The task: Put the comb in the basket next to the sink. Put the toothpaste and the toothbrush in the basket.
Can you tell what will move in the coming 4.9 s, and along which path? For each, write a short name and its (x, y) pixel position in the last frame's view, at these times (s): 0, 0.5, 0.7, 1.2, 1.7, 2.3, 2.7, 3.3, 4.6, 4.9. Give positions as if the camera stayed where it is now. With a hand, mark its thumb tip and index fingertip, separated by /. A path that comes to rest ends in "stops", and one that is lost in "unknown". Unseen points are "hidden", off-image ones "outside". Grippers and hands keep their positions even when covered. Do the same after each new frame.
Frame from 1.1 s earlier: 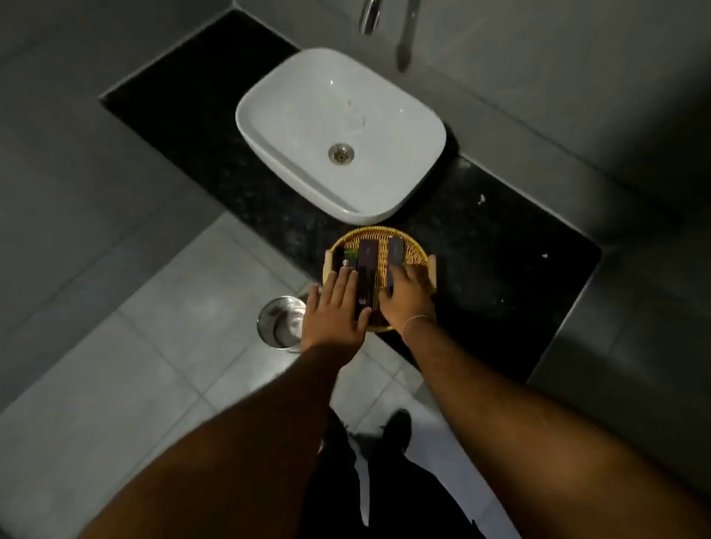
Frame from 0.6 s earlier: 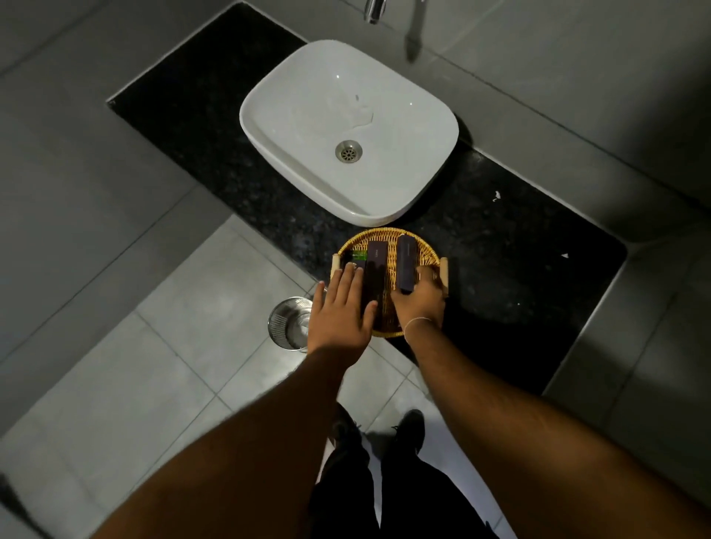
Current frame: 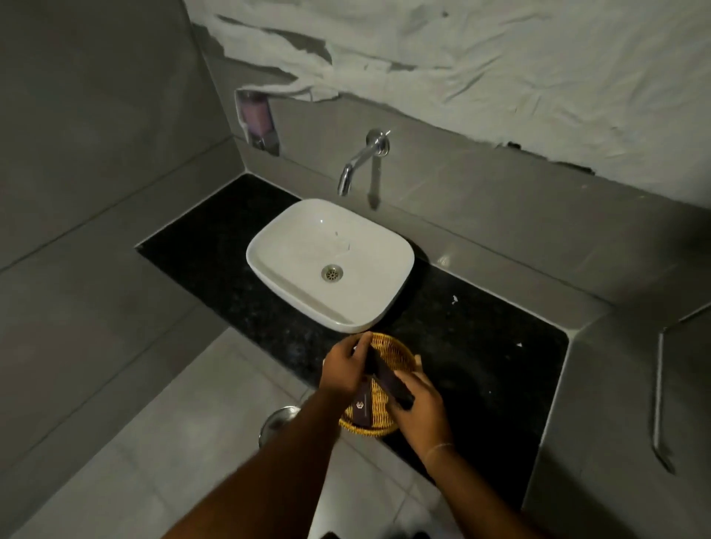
long dark cardboard box: (388, 378) (386, 371) (376, 352) (376, 360) (353, 375) (356, 376) (349, 376) (254, 483) hidden hidden
white toothbrush: hidden hidden hidden hidden hidden (397, 411) (393, 418) (374, 412) (333, 461) (367, 427)
small red and blue toothpaste tube: hidden hidden hidden hidden hidden hidden hidden (399, 413) (354, 448) (356, 428)
left hand: (368, 334)/(375, 341) (350, 322)/(370, 348) (387, 334)/(390, 353) (404, 375)/(395, 355) (384, 383)/(367, 361) (383, 382)/(374, 364) (367, 386)/(358, 364) (275, 459)/(261, 459) (348, 421)/(359, 431) (365, 414)/(377, 410)
right hand: (387, 401)/(392, 373) (391, 396)/(395, 373) (381, 385)/(378, 369) (401, 342)/(382, 353) (411, 365)/(389, 381) (388, 383)/(378, 393) (387, 395)/(378, 417) (408, 399)/(405, 423) (362, 425)/(378, 452) (372, 399)/(379, 423)

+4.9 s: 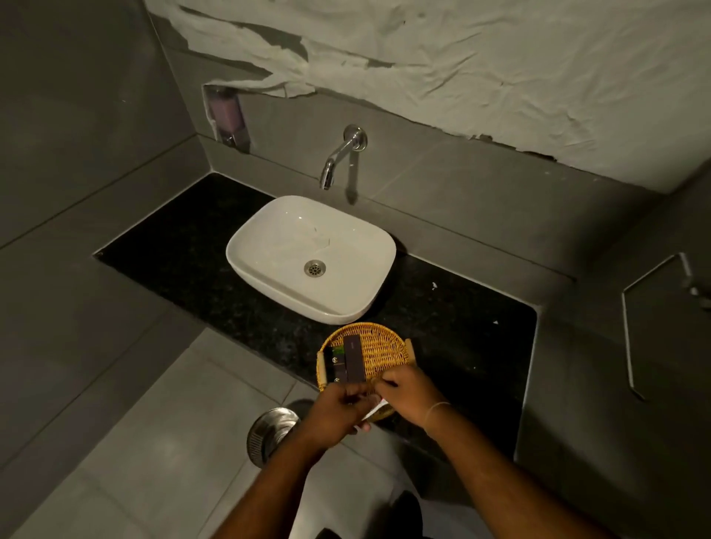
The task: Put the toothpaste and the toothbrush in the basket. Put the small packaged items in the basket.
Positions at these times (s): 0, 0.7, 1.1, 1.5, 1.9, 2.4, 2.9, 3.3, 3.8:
white toothbrush: (375, 409) (383, 383) (388, 367) (380, 369) (375, 373) stops
small red and blue toothpaste tube: (364, 412) (362, 374) (335, 378) (339, 392) (337, 406) (340, 386) (373, 366) (390, 360) (386, 368)
left hand: (373, 397)/(385, 391) (350, 380)/(358, 379) (324, 386)/(332, 381) (326, 400)/(331, 394) (324, 411)/(330, 403) (330, 398)/(338, 389) (362, 382)/(369, 373) (345, 415)/(354, 404) (334, 436)/(345, 422)
right hand: (375, 383)/(386, 404) (385, 369)/(405, 375) (376, 362)/(383, 355) (374, 351)/(378, 343) (370, 353)/(374, 356) (364, 354)/(362, 370) (372, 375)/(369, 374) (386, 366)/(387, 370) (392, 379)/(392, 378)

